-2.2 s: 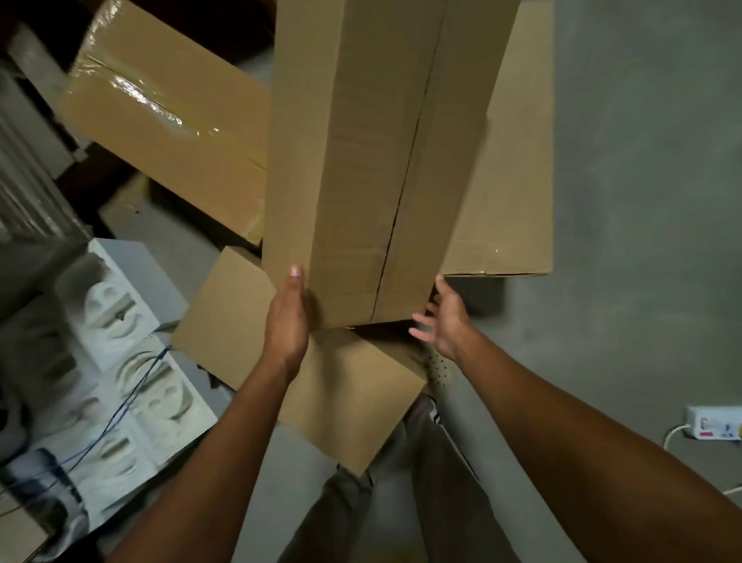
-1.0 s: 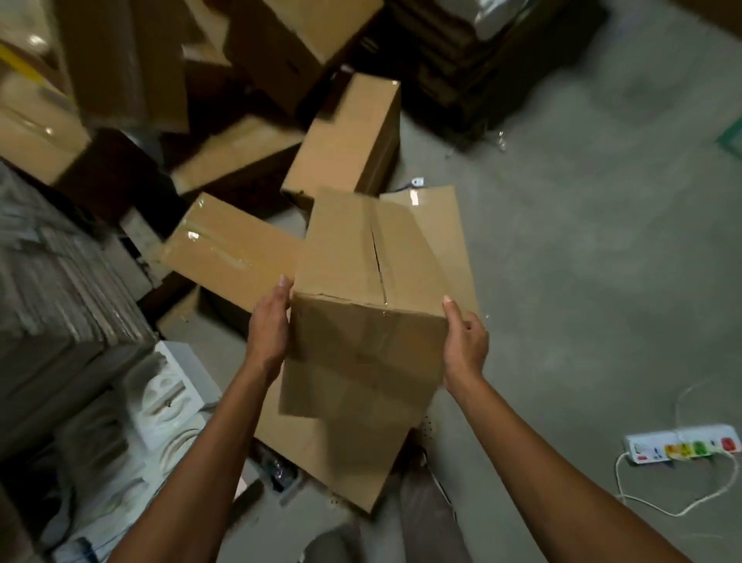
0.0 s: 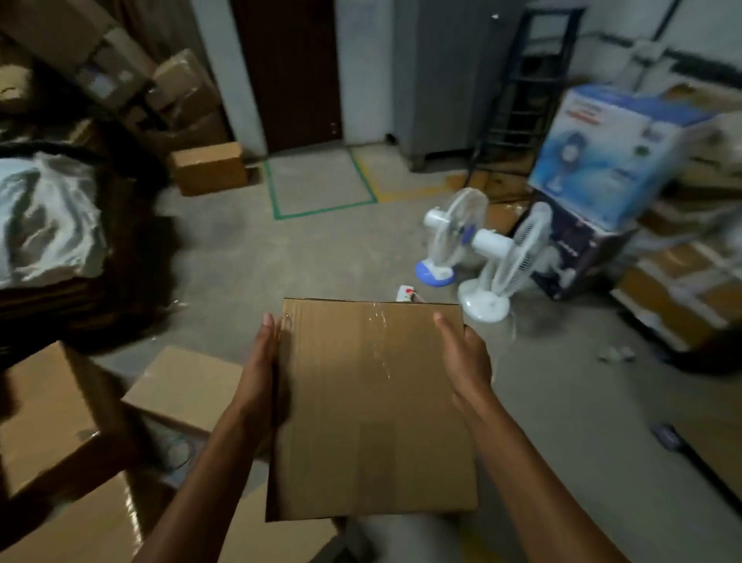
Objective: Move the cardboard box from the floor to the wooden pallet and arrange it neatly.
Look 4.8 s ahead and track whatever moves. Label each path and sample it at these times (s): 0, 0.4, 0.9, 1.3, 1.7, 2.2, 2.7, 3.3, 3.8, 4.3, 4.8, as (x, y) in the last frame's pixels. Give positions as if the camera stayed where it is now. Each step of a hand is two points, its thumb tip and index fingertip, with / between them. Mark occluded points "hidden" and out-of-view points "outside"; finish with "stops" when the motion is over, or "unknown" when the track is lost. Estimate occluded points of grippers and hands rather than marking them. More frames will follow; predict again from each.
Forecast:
long cardboard box with taped seam: (371, 406) (636, 534) outside hidden hidden hidden hidden hidden hidden hidden outside
left hand: (266, 319)/(304, 324) (606, 352)/(638, 409) outside unknown
right hand: (432, 309)/(427, 331) outside unknown

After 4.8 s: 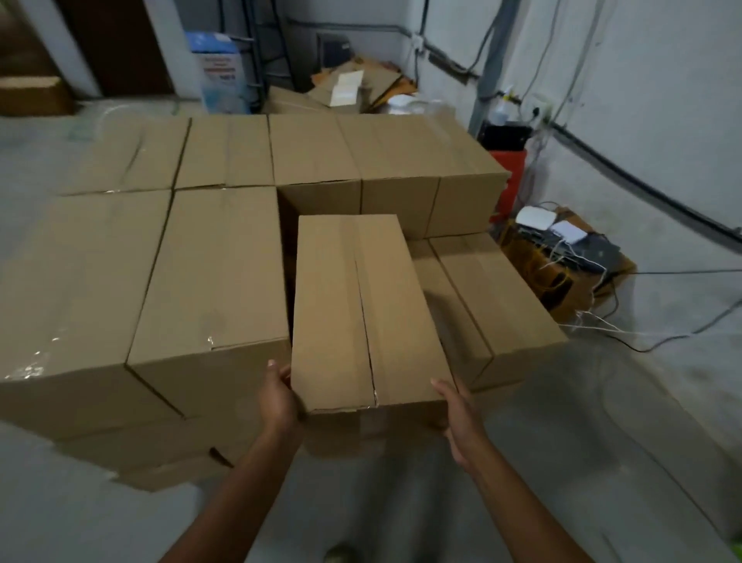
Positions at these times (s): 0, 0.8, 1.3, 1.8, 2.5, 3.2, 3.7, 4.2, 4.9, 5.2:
long cardboard box with taped seam: (364, 325) (344, 283) (337, 265) (336, 266) (339, 266) (337, 263) (337, 263) hidden hidden hidden
left hand: (275, 361)/(305, 365) (303, 348)/(299, 349) (311, 357)/(291, 288) (319, 350)/(288, 287) (305, 349)/(290, 288) (243, 435)/(183, 395) outside outside outside outside
right hand: (430, 384)/(435, 374) (405, 323)/(417, 308) (367, 326)/(386, 278) (367, 335)/(374, 279) (367, 328)/(373, 280) (318, 395)/(321, 330) outside outside outside outside

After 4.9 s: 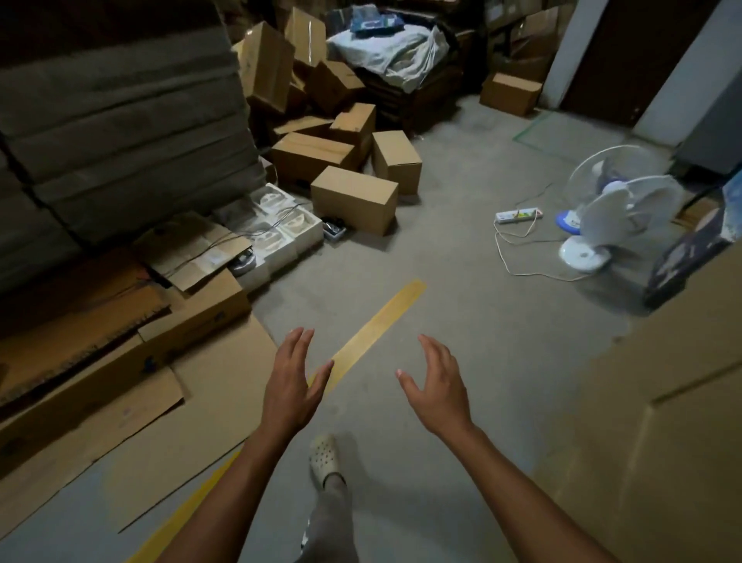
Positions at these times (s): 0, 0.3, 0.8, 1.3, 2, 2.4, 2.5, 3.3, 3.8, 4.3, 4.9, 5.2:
plain tan cardboard box: (354, 199) (354, 199) (354, 199) (354, 199) (354, 199) (354, 199) (349, 198) (393, 160) (397, 118) (419, 79) (481, 83) (497, 96)
left hand: (330, 366)/(310, 339) (328, 236)/(316, 222) (367, 145)/(357, 137) (388, 111)/(376, 109) (362, 153)/(356, 164) (365, 188)/(363, 201) (368, 192)/(370, 204) (364, 125)/(370, 124) (371, 59)/(373, 71) (389, 28)/(393, 29) (455, 29)/(462, 34) (497, 38)/(494, 53)
right hand: (402, 375)/(423, 341) (386, 243)/(406, 223) (408, 148)/(422, 138) (418, 107)/(426, 100) (391, 141)/(395, 142) (390, 178)/(394, 179) (392, 184)/(394, 184) (398, 112)/(396, 117) (416, 54)/(415, 68) (454, 26)/(450, 32) (518, 61)/(510, 57) (544, 79)/(540, 82)

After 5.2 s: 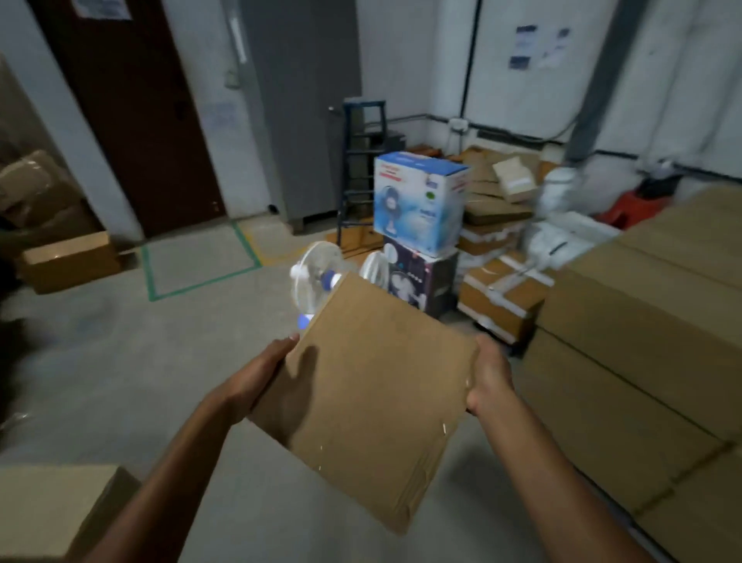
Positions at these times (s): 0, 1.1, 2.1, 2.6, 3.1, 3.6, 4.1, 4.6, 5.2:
plain tan cardboard box: (371, 392) outside hidden hidden outside outside outside outside outside
left hand: (290, 336)/(312, 357) outside unknown
right hand: (460, 340)/(453, 344) outside unknown

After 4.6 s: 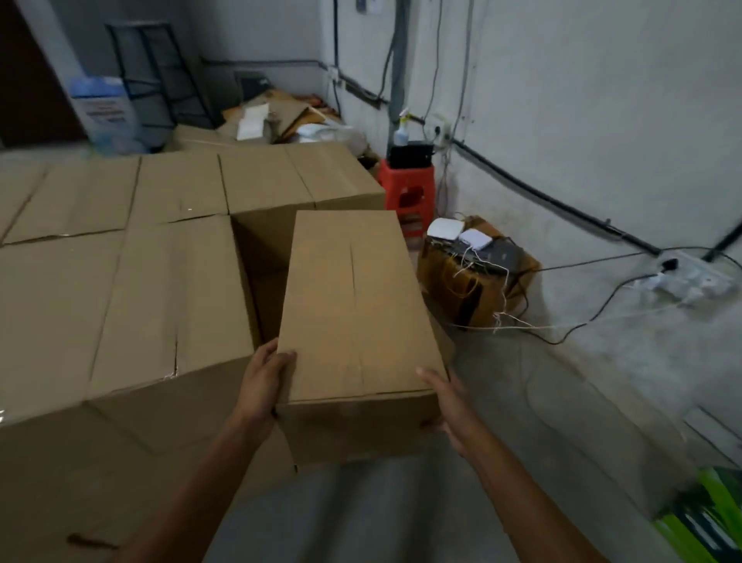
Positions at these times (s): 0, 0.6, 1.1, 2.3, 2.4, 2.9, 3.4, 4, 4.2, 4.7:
plain tan cardboard box: (357, 329) (317, 326) (304, 291) (303, 284) (303, 284) (303, 278) (299, 272) (299, 272) (299, 272) hidden
left hand: (291, 350)/(291, 339) (264, 383)/(270, 379) (264, 331)/(262, 333) (272, 368)/(254, 317) (272, 368)/(255, 317) (272, 362)/(255, 311) (277, 347)/(241, 316) outside outside outside
right hand: (415, 368)/(421, 361) (383, 353)/(386, 347) (360, 315)/(376, 308) (324, 344)/(319, 295) (324, 345)/(320, 295) (317, 342)/(322, 298) (333, 347)/(341, 301) outside/(139, 544) outside outside

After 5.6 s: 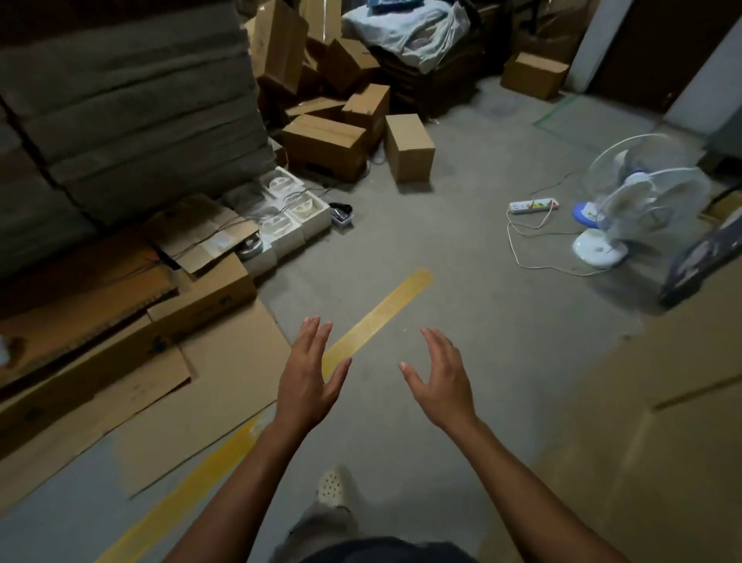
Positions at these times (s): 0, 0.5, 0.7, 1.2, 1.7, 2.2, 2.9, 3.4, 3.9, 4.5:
tan cardboard box with taped ends: (409, 146) (409, 146) (409, 146) (409, 146) (409, 146) (409, 146) (406, 146) (416, 124) (436, 80) (483, 62)
left hand: (347, 361)/(328, 329) (361, 213)/(349, 205) (381, 166)/(369, 162) (402, 101)/(391, 92) (409, 55)/(401, 48) (410, 70)/(401, 72) (398, 137)/(400, 147) (398, 78)/(402, 90) (416, 8)/(421, 20) outside
right hand: (403, 366)/(424, 334) (410, 225)/(424, 215) (424, 172)/(438, 168) (436, 105)/(447, 99) (440, 61)/(449, 57) (439, 76)/(443, 79) (430, 142)/(432, 147) (437, 95)/(439, 94) (458, 28)/(466, 32) (502, 8)/(519, 3)

